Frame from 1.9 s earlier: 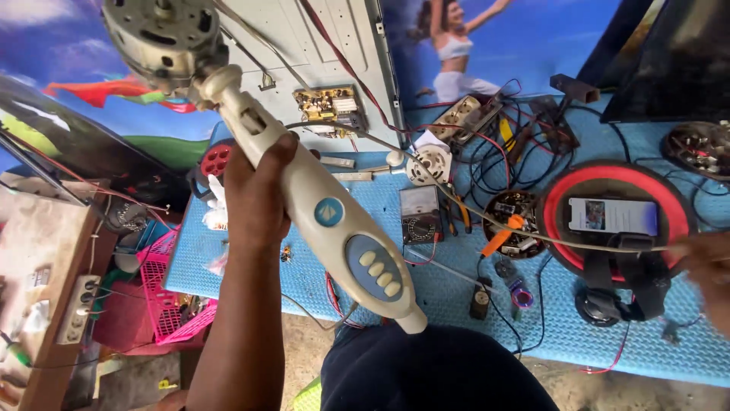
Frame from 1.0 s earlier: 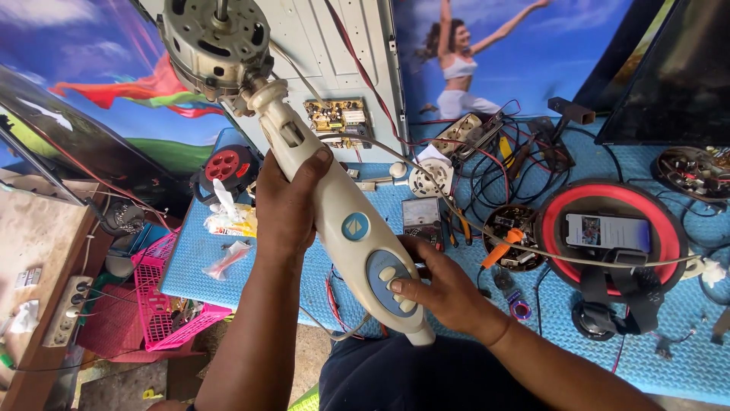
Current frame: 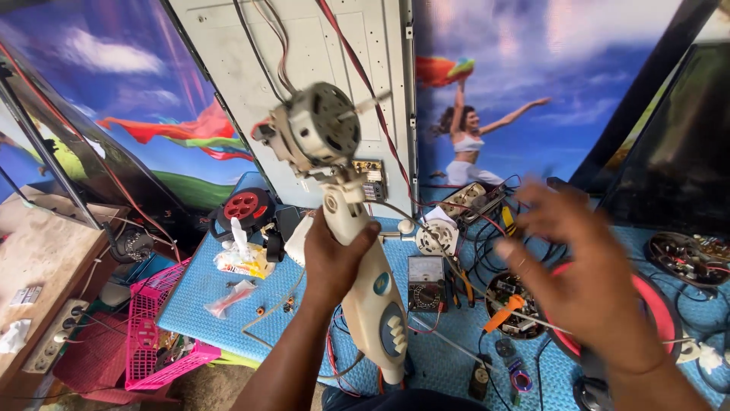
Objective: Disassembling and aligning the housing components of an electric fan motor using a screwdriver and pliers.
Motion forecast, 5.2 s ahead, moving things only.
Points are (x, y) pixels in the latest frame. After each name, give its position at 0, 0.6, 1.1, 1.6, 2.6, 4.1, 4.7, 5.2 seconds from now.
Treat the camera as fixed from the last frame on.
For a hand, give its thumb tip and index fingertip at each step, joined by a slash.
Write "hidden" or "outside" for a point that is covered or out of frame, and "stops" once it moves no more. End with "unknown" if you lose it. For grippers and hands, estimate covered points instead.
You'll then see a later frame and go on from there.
fan motor with white control column: (349, 226) (387, 236) (385, 244) (386, 246) (377, 225) (374, 229) (377, 229) (371, 223)
left hand: (375, 228)/(352, 212) (412, 255)/(393, 235) (414, 259)/(394, 236) (415, 260)/(395, 237) (399, 230)/(381, 216) (390, 240)/(375, 223) (394, 241)/(376, 222) (391, 235)/(374, 213)
right hand: (497, 250)/(517, 188) (457, 171)/(450, 133) (449, 156)/(488, 154) (454, 167)/(451, 142) (416, 330)/(410, 282) (414, 335)/(416, 287) (419, 335)/(419, 292) (419, 362)/(415, 296)

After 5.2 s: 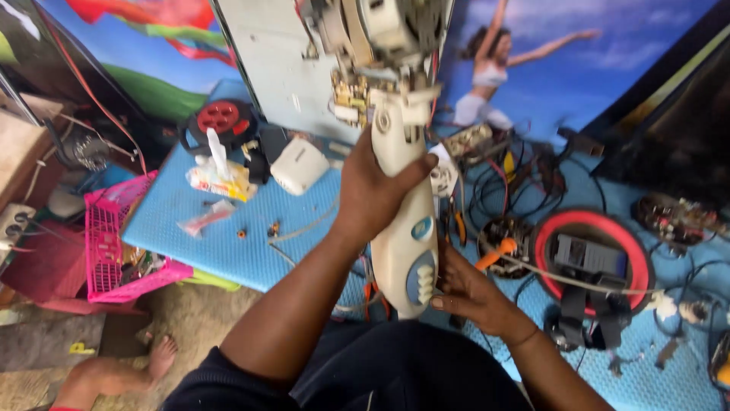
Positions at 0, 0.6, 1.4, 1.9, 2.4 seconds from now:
fan motor with white control column: (398, 146) (396, 150) (399, 150) (407, 151) (417, 165)
left hand: (431, 160)/(404, 134) (433, 152)/(397, 138) (432, 157)/(405, 138) (440, 164)/(409, 138) (449, 176)/(422, 147)

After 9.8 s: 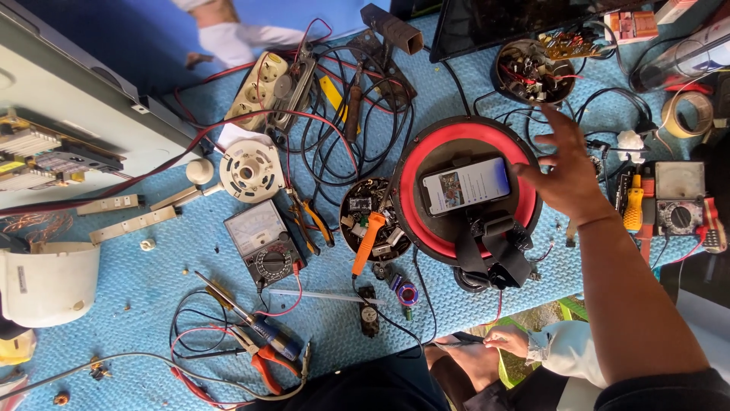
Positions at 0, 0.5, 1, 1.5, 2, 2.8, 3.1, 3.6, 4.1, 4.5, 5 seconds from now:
right hand: (519, 168)/(544, 106) (649, 318)/(677, 245) outside outside outside outside outside outside outside outside outside

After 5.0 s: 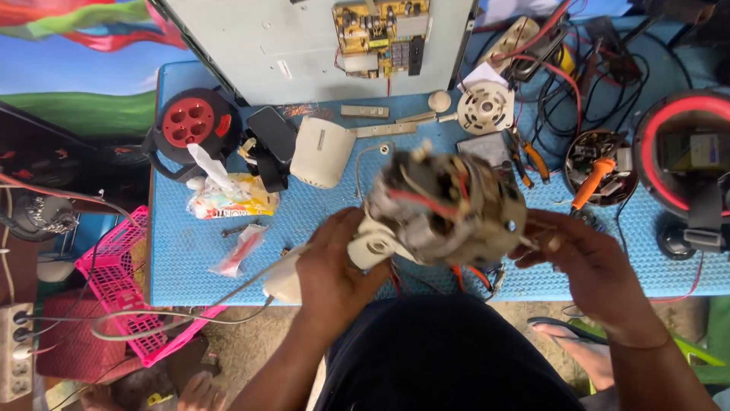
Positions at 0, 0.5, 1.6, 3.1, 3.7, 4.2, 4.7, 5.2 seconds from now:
fan motor with white control column: (367, 249) (356, 237) (374, 220) (369, 230) stops
small shiny purple lighter: (607, 237) (607, 237) hidden outside outside outside (138, 382) (390, 256)
left hand: (386, 256)/(365, 212) (375, 249)/(351, 220) (389, 225)/(363, 204) outside outside (159, 410)/outside (156, 385)/(146, 379) (367, 246)/(372, 225)
right hand: (546, 240)/(523, 216) (512, 259)/(505, 241) (582, 269)/(589, 260) (381, 259)/(367, 238) (394, 239)/(383, 220) (407, 223)/(396, 203) (408, 224)/(398, 206) (396, 261)/(379, 230)

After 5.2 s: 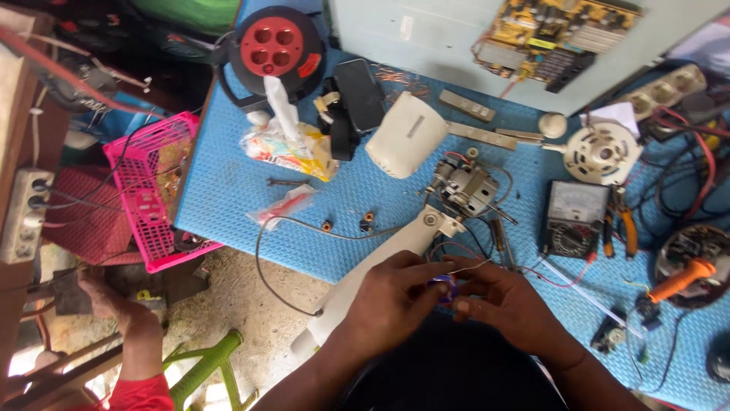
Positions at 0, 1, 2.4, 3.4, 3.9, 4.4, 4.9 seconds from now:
fan motor with white control column: (416, 233) (416, 233) (419, 232) (411, 225) (403, 267) (401, 315) (393, 293)
small shiny purple lighter: (445, 287) (662, 354) (655, 346) stops
left hand: (442, 285)/(454, 263) (468, 276)/(462, 243) (426, 265)/(406, 214) (423, 253)/(407, 226) (409, 306)/(396, 273) (385, 363)/(393, 332) (379, 336)/(406, 312)
right hand: (459, 303)/(446, 258) (668, 351)/(671, 350) (519, 213)/(513, 210) (505, 209)/(501, 224) (529, 257)/(518, 255) (502, 361)/(491, 356) (460, 368)/(451, 362)

